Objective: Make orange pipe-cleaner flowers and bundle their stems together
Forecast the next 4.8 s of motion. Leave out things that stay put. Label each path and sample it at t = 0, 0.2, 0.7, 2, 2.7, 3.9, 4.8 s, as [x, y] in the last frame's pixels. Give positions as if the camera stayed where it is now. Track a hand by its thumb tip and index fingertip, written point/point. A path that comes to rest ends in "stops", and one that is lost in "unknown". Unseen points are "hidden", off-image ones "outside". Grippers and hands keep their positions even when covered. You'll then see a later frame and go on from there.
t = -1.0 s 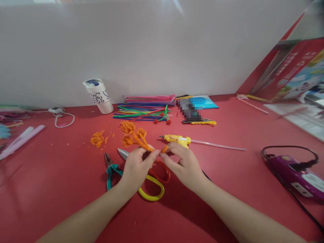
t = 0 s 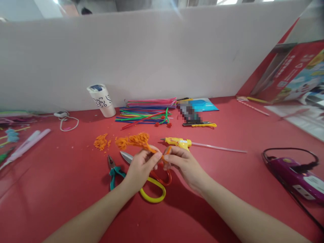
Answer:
orange pipe-cleaner flower bunch: [145, 144] [143, 143] [124, 147] [140, 135] [142, 140] [139, 143] [137, 154]
left hand: [160, 153]/[160, 159] [161, 146]/[158, 158] [156, 153]/[151, 168] [160, 144]/[157, 155] [162, 149]/[160, 158] [162, 150]/[159, 163] [164, 154]/[167, 162]
right hand: [164, 157]/[168, 162] [164, 152]/[167, 158] [156, 164]/[161, 172] [161, 147]/[164, 152] [164, 153]/[165, 156] [166, 153]/[164, 157] [165, 151]/[168, 155]

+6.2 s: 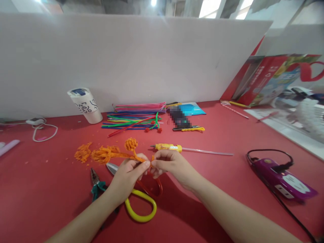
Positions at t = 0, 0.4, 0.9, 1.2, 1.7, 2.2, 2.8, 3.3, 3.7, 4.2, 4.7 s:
orange pipe-cleaner flower bunch: [125, 155] [127, 157] [126, 159] [126, 160] [126, 162] [131, 157] [134, 150] [129, 159] [129, 155] [126, 155] [127, 158]
left hand: [149, 161]/[146, 174] [150, 159]/[148, 172] [149, 159]/[146, 169] [149, 160]/[147, 168] [150, 164]/[151, 172] [149, 157]/[151, 172] [152, 160]/[148, 175] [153, 163]/[159, 176] [151, 157]/[150, 173] [149, 160]/[148, 169] [150, 162]/[152, 171]
right hand: [150, 163]/[153, 166] [156, 163]/[157, 167] [155, 164]/[152, 171] [155, 166]/[153, 171] [153, 164]/[155, 173] [156, 162]/[158, 172] [157, 163]/[156, 172] [156, 164]/[157, 168] [156, 162]/[157, 171] [154, 162]/[155, 167] [155, 165]/[155, 170]

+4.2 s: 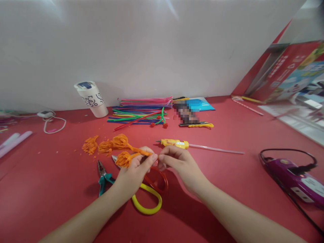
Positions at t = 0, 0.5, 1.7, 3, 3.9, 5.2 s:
orange pipe-cleaner flower bunch: [132, 149] [133, 152] [131, 151] [138, 147] stops
left hand: [155, 154]/[154, 164] [156, 157]/[158, 166] [156, 156]/[156, 165] [152, 148]/[153, 157] [145, 153]/[146, 156] [140, 151]/[140, 157]
right hand: [160, 157]/[161, 162] [162, 160]/[161, 164] [160, 158]/[162, 161] [151, 164]/[160, 166] [145, 165]/[147, 169] [141, 150]/[146, 155]

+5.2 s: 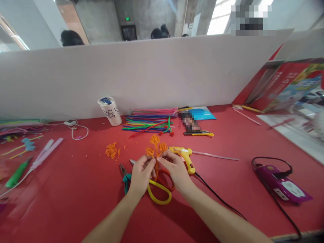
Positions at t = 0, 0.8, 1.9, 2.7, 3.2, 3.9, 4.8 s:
orange pipe-cleaner flower bunch: [156, 155] [162, 157] [163, 158] [161, 151] [165, 150] [166, 154] [167, 160]
left hand: [157, 158]/[156, 163] [162, 163]/[160, 158] [161, 160]/[159, 157] [164, 161]/[160, 160] [167, 159]/[165, 159] [169, 162]/[165, 163] [171, 167]/[167, 164]
right hand: [158, 158]/[161, 162] [162, 159]/[164, 160] [164, 159]/[167, 162] [165, 161]/[165, 162] [167, 167]/[168, 171] [165, 176]/[168, 185] [172, 179]/[172, 182]

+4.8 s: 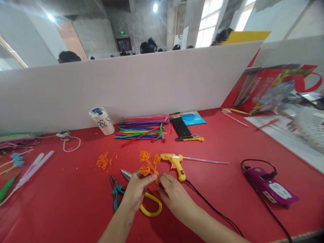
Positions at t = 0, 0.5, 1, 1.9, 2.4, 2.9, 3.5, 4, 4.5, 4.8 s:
orange pipe-cleaner flower bunch: [153, 169] [154, 168] [153, 168] [163, 164] [202, 125] [196, 126] stops
scissors with yellow and red handles: [144, 193] [144, 193] [144, 193] [144, 193] [144, 193] [144, 193] [144, 193] [139, 187] [151, 166] [165, 163]
left hand: [158, 176]/[155, 173] [157, 172]/[154, 170] [157, 175]/[155, 176] [158, 173]/[157, 164] [137, 180]/[137, 177] [131, 177]/[135, 184] [125, 189]/[127, 188] [129, 190]/[133, 190] [132, 186]/[137, 180] [150, 174]/[154, 161]
right hand: [162, 188]/[161, 192] [157, 189]/[160, 194] [155, 182]/[154, 191] [165, 176]/[164, 179] [203, 132]/[205, 129] [202, 129]/[204, 129] [179, 171]/[179, 169] [156, 201]/[151, 194] [160, 178]/[161, 169] [172, 179]/[177, 172]

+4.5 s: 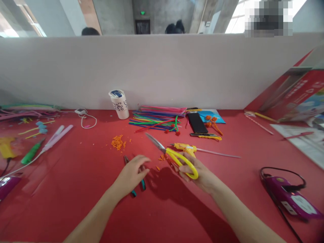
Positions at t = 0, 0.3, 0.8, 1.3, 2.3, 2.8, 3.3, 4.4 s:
scissors with yellow and red handles: [170, 153] [184, 154] [184, 154] [173, 162] [156, 178] [156, 178] [156, 178] hidden
red pipe cleaner: [154, 126] [154, 126] [154, 126] [154, 126] [154, 126] [155, 123] [152, 122] [129, 121]
left hand: [147, 169]/[151, 164] [162, 162]/[166, 150] [170, 164]/[169, 159] [134, 131]/[134, 131] [134, 121]/[131, 122] [129, 128]/[127, 123] [150, 125]/[145, 131] [129, 114]/[133, 112]
right hand: [178, 166]/[178, 158] [192, 170]/[195, 164] [191, 168]/[194, 165] [186, 176]/[187, 170] [152, 149]/[149, 148] [152, 127]/[151, 123] [155, 116]/[155, 118] [162, 113]/[161, 108]

